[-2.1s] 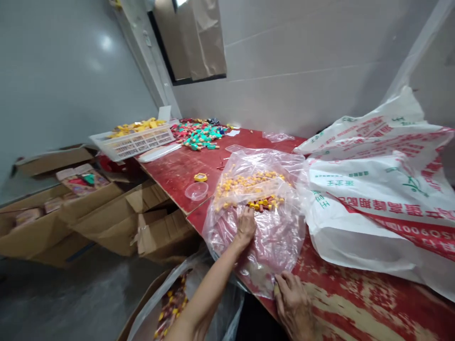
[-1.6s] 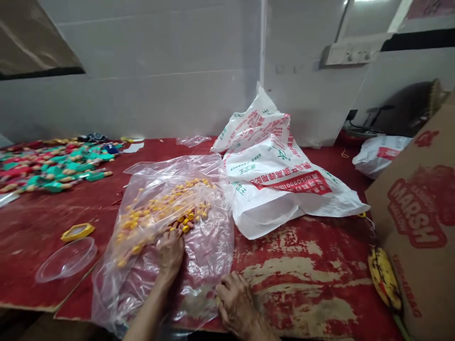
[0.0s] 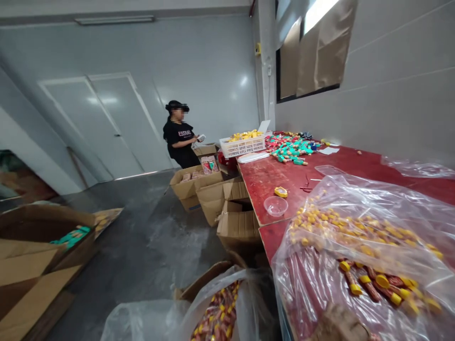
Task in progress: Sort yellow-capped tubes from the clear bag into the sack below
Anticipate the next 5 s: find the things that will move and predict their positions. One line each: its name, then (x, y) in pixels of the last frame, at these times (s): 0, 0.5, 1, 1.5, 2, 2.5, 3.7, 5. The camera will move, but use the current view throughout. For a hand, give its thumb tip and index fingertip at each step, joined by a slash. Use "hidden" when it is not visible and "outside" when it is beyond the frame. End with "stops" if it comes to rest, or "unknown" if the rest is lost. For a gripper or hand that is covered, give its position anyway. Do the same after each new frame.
yellow-capped tube: hidden hidden hidden hidden hidden hidden (363, 310) outside
left hand: outside/(359, 337) outside outside outside unknown

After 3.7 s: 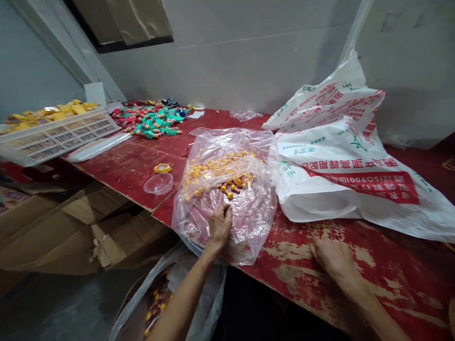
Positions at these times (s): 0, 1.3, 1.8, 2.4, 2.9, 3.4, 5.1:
yellow-capped tube: (226, 207) (241, 218) (230, 210) (275, 244) (283, 252) (284, 257) hidden
left hand: (228, 209)/(231, 208) (236, 226)/(240, 217) (230, 212)/(231, 206) (276, 248)/(271, 238) (284, 257)/(277, 249) (281, 259)/(285, 251) (236, 217)/(237, 214)

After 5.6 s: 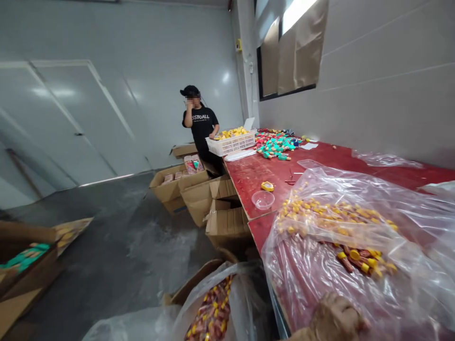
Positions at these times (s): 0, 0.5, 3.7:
yellow-capped tube: (364, 326) (345, 300) outside
left hand: (364, 338)/(361, 329) (358, 313)/(366, 314) (349, 271)/(351, 273)

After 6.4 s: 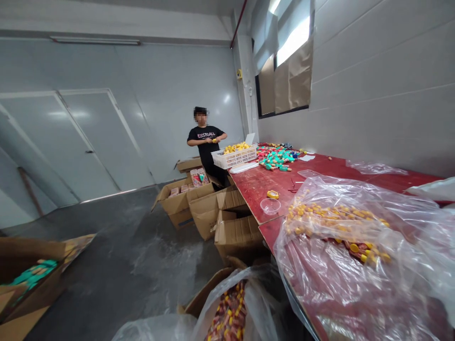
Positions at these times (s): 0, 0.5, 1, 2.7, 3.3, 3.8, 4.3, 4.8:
yellow-capped tube: hidden hidden hidden (351, 285) (352, 289) outside outside outside

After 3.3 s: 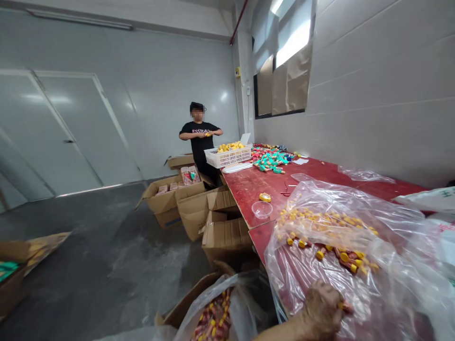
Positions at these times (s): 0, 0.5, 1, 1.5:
yellow-capped tube: (346, 307) outside outside outside
left hand: (349, 316)/(345, 312) outside outside outside

